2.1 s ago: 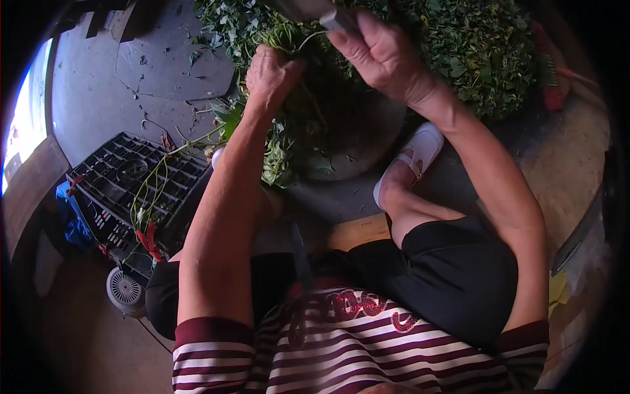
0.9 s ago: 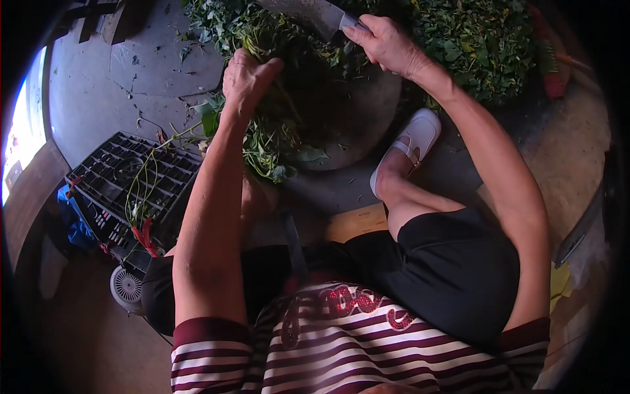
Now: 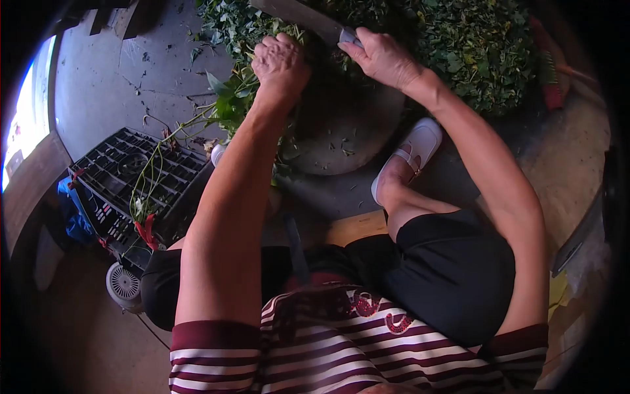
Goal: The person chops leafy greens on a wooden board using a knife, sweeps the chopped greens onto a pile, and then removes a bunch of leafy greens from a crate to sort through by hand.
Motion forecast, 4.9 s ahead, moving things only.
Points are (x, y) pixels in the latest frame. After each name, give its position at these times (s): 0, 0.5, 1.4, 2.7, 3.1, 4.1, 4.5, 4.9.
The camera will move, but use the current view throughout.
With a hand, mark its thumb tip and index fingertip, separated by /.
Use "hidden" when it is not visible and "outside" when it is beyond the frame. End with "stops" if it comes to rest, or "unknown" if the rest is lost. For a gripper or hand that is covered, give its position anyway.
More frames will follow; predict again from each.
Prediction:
large kitchen knife with a grey handle: (310, 20) (327, 7) hidden (313, 14) (295, 33) (300, 23) (302, 19) (305, 26)
bunch of long-stemmed leafy greens: (266, 84) (269, 86) (268, 90) (267, 94) (266, 92) (276, 86) (275, 93) (274, 93)
left hand: (300, 58)/(279, 45) (297, 60)/(276, 45) (298, 75)/(272, 56) (296, 77)/(274, 56) (295, 73)/(273, 54) (298, 60)/(269, 55) (301, 62)/(270, 53) (301, 64)/(270, 53)
right hand: (340, 42)/(360, 43) (321, 28)/(330, 26) (337, 12)/(355, 20) (312, 21)/(331, 14) (326, 47)/(341, 42) (321, 12)/(344, 7) (321, 34)/(337, 27) (330, 54)/(344, 50)

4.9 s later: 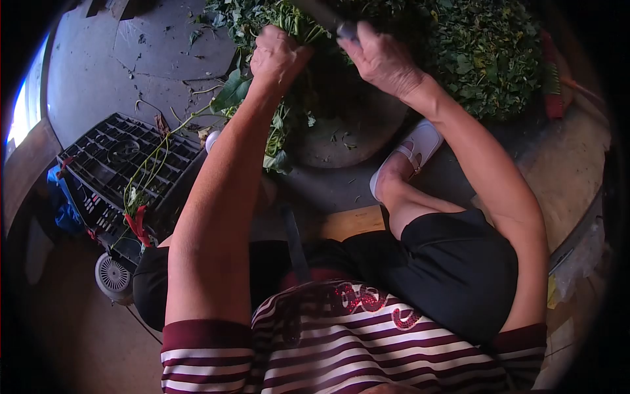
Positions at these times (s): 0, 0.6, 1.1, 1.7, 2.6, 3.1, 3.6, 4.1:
large kitchen knife with a grey handle: (320, 13) (322, 16) (338, 13) (328, 22) (331, 23) (332, 23) (316, 21) (299, 20)
bunch of long-stemmed leafy greens: (279, 81) (282, 86) (283, 86) (284, 89) (285, 90) (288, 92) (269, 83) (269, 86)
left hand: (310, 52)/(277, 38) (314, 55)/(272, 45) (316, 58)/(273, 44) (322, 61)/(272, 46) (303, 59)/(274, 38) (332, 66)/(274, 40) (298, 64)/(277, 36) (300, 61)/(281, 38)
right hand: (344, 44)/(360, 41) (350, 40)/(367, 41) (348, 42)/(364, 38) (352, 50)/(367, 47) (353, 48)/(369, 46) (353, 48)/(367, 46) (350, 11)/(369, 11) (334, 41)/(352, 37)

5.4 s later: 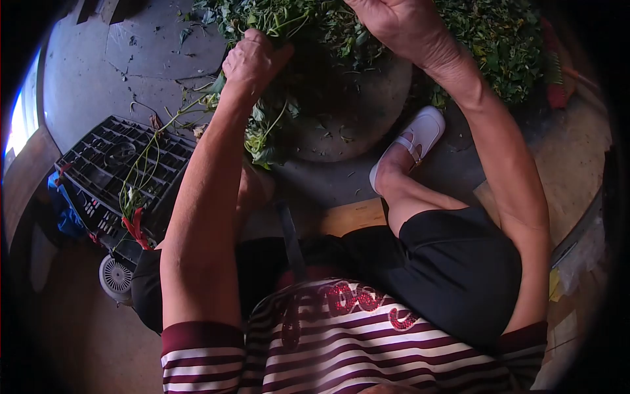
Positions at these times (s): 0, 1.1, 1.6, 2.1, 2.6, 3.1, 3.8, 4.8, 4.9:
large kitchen knife with a grey handle: hidden (300, 18) (319, 11) (290, 19) hidden hidden (323, 15) stops
left hand: (289, 50)/(255, 48) (299, 47)/(261, 44) (298, 51)/(258, 46) (300, 48)/(260, 43) (301, 50)/(261, 44) (299, 50)/(260, 42) (288, 51)/(275, 43) stops
right hand: outside (330, 46)/(346, 42) (346, 31)/(360, 23) (319, 47)/(336, 41) outside (310, 7)/outside (348, 33)/(362, 31) (311, 9)/(334, 2) (319, 26)/(337, 17)

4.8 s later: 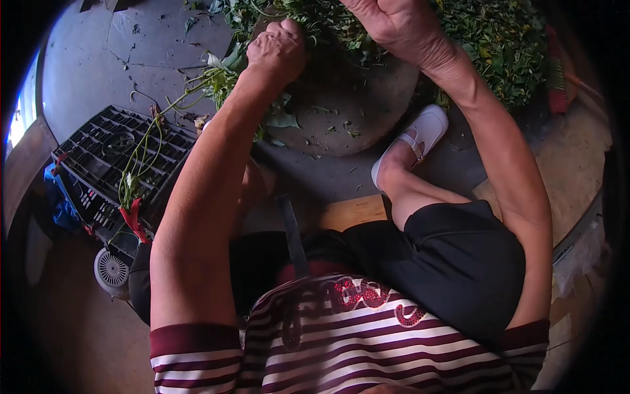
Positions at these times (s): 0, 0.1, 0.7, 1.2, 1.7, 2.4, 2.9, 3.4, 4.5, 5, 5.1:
large kitchen knife with a grey handle: (341, 5) (342, 5) (343, 12) (332, 9) (320, 6) outside outside outside hidden outside outside
bunch of long-stemmed leafy greens: (261, 74) (262, 73) (266, 71) (271, 63) (273, 68) (273, 67) (271, 66) (273, 68) stops
left hand: (304, 50)/(285, 32) (305, 52)/(284, 33) (308, 55)/(283, 15) (314, 34)/(276, 18) (315, 49)/(270, 28) (319, 48)/(276, 33) (316, 42)/(277, 33) stops
right hand: outside (335, 18)/(352, 11) (364, 24)/(378, 21) (348, 1)/outside (345, 35)/(361, 31) (337, 9)/(350, 3) outside (345, 4)/(369, 6) outside (358, 14)/(372, 5) (355, 8)/outside

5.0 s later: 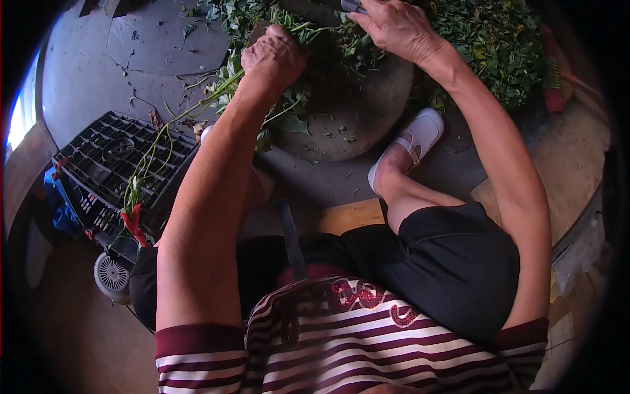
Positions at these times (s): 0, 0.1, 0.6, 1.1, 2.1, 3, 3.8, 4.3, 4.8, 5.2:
large kitchen knife with a grey handle: (335, 3) (352, 4) (308, 15) outside (306, 18) (298, 18) (292, 22) outside (300, 12) (339, 5)
bunch of long-stemmed leafy greens: (271, 77) (271, 78) (269, 84) (271, 83) (271, 87) (269, 86) (267, 87) (275, 89) (280, 92) (280, 92)
left hand: (309, 50)/(274, 40) (308, 50)/(273, 40) (319, 52)/(273, 41) (314, 55)/(274, 47) (318, 57)/(274, 47) (309, 58)/(276, 44) (292, 55)/(278, 49) (297, 39)/(268, 47) stops
right hand: (351, 21)/(365, 11) (348, 15)/(363, 5) (341, 47)/(357, 42) (345, 7)/(353, 2) (338, 41)/(354, 39) (333, 38)/(350, 35) (331, 41)/(349, 32) (330, 14)/outside (333, 36)/(350, 31) (326, 20)/(337, 8)

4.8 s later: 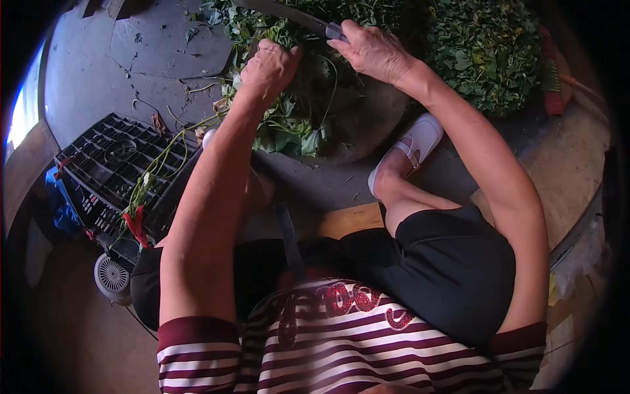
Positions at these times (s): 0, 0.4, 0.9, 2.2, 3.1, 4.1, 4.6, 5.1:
large kitchen knife with a grey handle: (300, 18) (338, 12) (326, 7) outside (305, 23) (288, 13) (300, 25) outside
bunch of long-stemmed leafy greens: (281, 97) (281, 97) (280, 97) (274, 96) (276, 102) (268, 99) (268, 99) (267, 91)
left hand: (300, 46)/(266, 52) (298, 43)/(266, 52) (299, 46)/(268, 51) (293, 49)/(288, 48) (305, 74)/(281, 55) (289, 60)/(280, 58) (296, 65)/(281, 57) (296, 41)/(271, 50)
right hand: (333, 42)/(349, 37) (325, 27)/(336, 15) (340, 27)/(352, 20) (340, 19)/(355, 17) (340, 52)/(359, 49) (332, 40)/(353, 36) (343, 43)/(357, 36) outside

